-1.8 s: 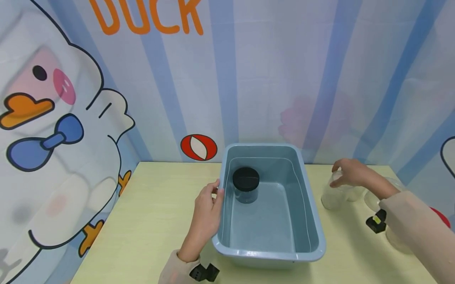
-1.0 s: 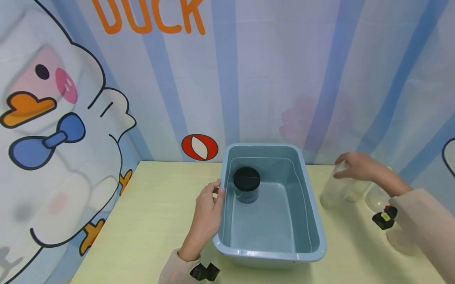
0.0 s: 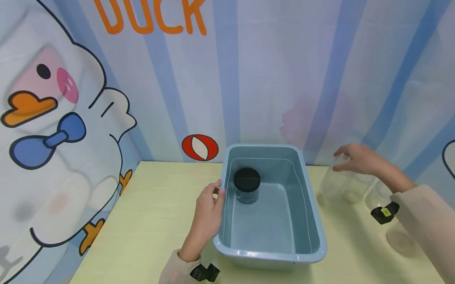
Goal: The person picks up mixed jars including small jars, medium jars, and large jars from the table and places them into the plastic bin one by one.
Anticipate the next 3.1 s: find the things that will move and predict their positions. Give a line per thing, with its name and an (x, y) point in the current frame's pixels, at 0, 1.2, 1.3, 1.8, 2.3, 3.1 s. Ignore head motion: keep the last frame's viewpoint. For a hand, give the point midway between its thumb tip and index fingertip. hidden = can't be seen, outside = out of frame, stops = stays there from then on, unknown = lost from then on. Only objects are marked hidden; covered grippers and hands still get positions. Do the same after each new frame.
clear plastic jar with translucent lid: (336, 180) (337, 171) (337, 170) (338, 165) (335, 158) (329, 148)
right hand: (325, 160) (324, 153) (324, 152) (324, 147) (321, 142) (315, 132)

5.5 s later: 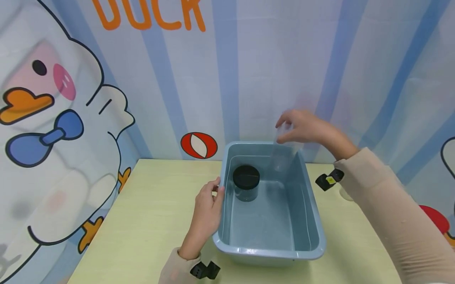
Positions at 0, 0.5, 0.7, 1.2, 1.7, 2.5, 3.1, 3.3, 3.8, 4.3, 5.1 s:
clear plastic jar with translucent lid: hidden (279, 155) (277, 158) (274, 164) (274, 169) (271, 173) (269, 174) (269, 175) (269, 177) stops

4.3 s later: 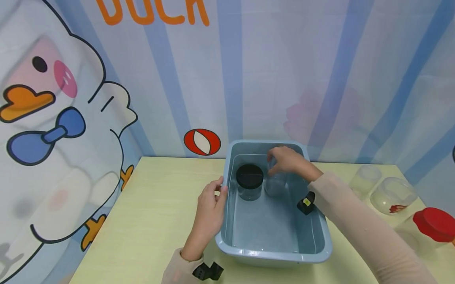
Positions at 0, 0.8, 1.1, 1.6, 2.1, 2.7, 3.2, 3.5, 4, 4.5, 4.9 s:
right hand: (264, 166) (265, 166) (266, 167) (266, 167) (266, 167) (266, 165) (266, 160) (266, 158) (270, 151) (275, 145) (281, 140)

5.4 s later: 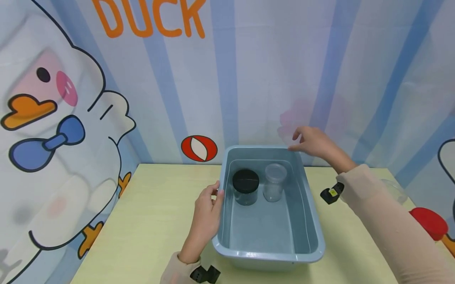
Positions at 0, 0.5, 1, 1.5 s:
right hand: (285, 144) (298, 146) (308, 148) (318, 153)

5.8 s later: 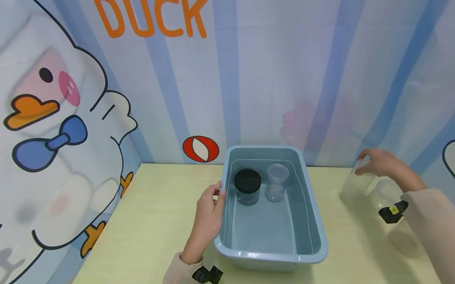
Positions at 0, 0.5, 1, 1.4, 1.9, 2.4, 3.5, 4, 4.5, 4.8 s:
slim clear plastic jar: hidden hidden (357, 175) (356, 171) (357, 168) (354, 164) (344, 155) (334, 152) (321, 152) (309, 153)

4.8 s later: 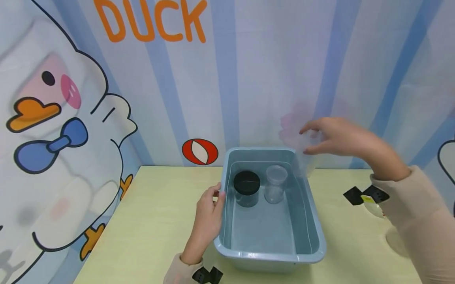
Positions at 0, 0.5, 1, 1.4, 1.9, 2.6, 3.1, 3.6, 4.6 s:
slim clear plastic jar: (306, 155) (284, 162) (274, 166) (267, 167) (260, 171) (252, 176) (246, 182) (242, 189) (240, 201)
right hand: (295, 144) (273, 151) (263, 155) (258, 156) (252, 160) (243, 165) (237, 171) (233, 179) (230, 188)

